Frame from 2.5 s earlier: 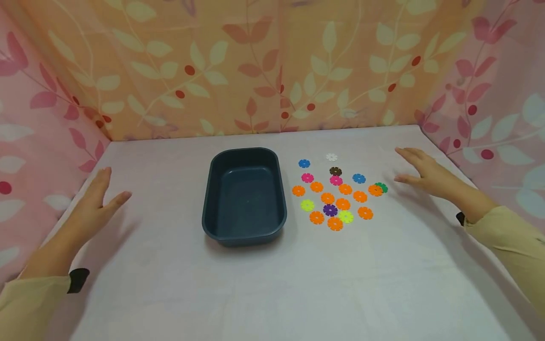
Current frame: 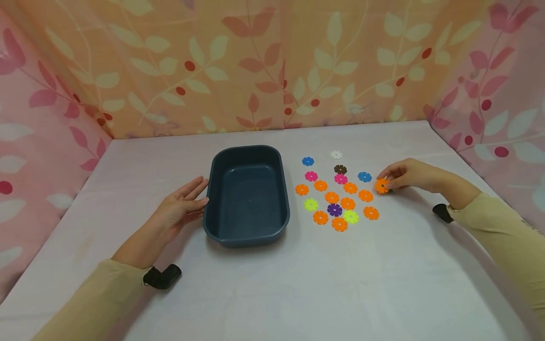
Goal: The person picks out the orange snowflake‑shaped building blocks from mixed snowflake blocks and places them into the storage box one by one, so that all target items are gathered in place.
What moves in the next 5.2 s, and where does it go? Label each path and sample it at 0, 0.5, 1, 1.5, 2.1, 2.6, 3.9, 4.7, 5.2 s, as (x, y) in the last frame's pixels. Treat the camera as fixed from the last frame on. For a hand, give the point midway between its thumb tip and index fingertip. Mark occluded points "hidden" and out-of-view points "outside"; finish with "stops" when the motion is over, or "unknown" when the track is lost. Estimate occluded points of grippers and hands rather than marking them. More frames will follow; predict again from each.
orange snowflake block: (382, 186) (374, 181) (356, 177) (340, 176) (319, 180) (301, 182) (254, 193) (235, 213) (235, 222)
right hand: (383, 184) (372, 179) (355, 177) (339, 174) (319, 178) (302, 180) (253, 189) (231, 207) (233, 214)

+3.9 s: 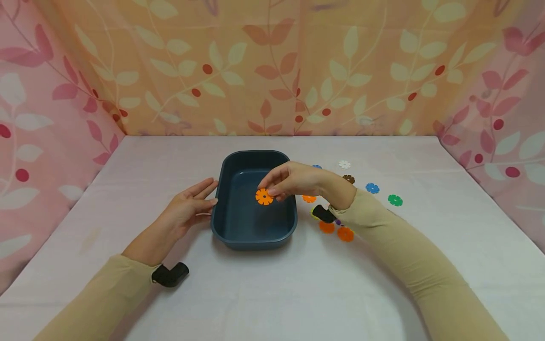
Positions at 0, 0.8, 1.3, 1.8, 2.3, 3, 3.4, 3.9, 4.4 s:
orange snowflake block: (264, 196) (243, 215) (243, 224) (242, 224) (238, 231) stops
right hand: (262, 192) (239, 209) (241, 216) (241, 207) (237, 212) (241, 196) (257, 185) (287, 173) (313, 176)

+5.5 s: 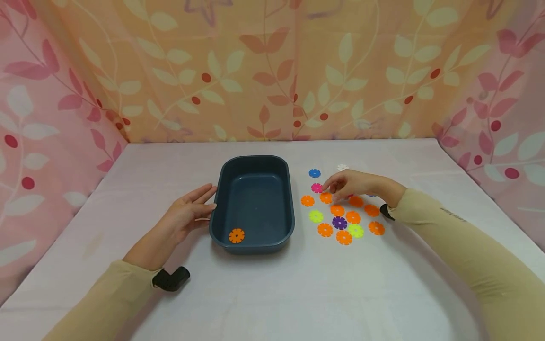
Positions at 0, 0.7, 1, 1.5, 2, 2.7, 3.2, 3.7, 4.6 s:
orange snowflake block: (326, 198) (326, 198) (327, 198) (329, 196) (327, 197) (311, 188) (298, 183) (281, 185) (255, 192)
left hand: (211, 194) (211, 194) (211, 194) (211, 194) (211, 194) (211, 194) (211, 194) (208, 191) (214, 181)
right hand: (327, 197) (325, 199) (326, 200) (328, 198) (326, 196) (311, 184) (299, 178) (282, 179) (255, 186)

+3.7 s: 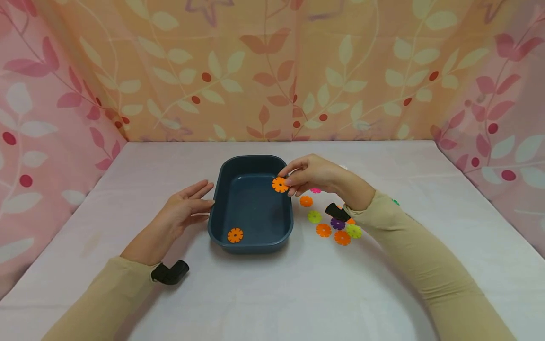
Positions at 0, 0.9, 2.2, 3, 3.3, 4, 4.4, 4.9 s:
orange snowflake block: (280, 185) (254, 192) (243, 217) (236, 221) stops
left hand: (208, 190) (213, 180) stops
right hand: (281, 179) (255, 186) (241, 208) (239, 204) (238, 201) (249, 179) (264, 175) (282, 173)

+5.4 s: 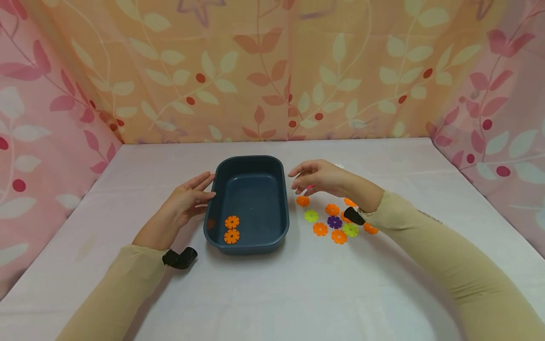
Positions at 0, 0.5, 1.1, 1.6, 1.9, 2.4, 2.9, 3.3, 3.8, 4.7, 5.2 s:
orange snowflake block: (303, 201) (303, 201) (303, 201) (303, 201) (303, 201) (303, 201) (303, 202) (305, 204) (305, 203) (298, 178) (279, 176)
right hand: (291, 180) (302, 190) (304, 202) (302, 203) (302, 203) (303, 204) (303, 205) (305, 205) (304, 203) (297, 177) (280, 174)

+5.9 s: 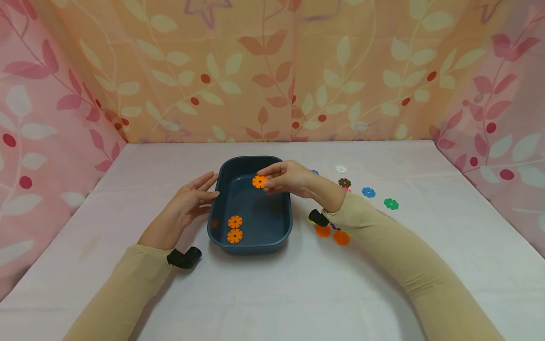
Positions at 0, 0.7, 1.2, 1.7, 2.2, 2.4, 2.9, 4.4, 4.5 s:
orange snowflake block: (260, 182) (242, 195) (244, 206) (241, 206) (235, 209) stops
right hand: (260, 180) (241, 192) (243, 203) (244, 195) (240, 196) (239, 191) (252, 177) (316, 211) (319, 216)

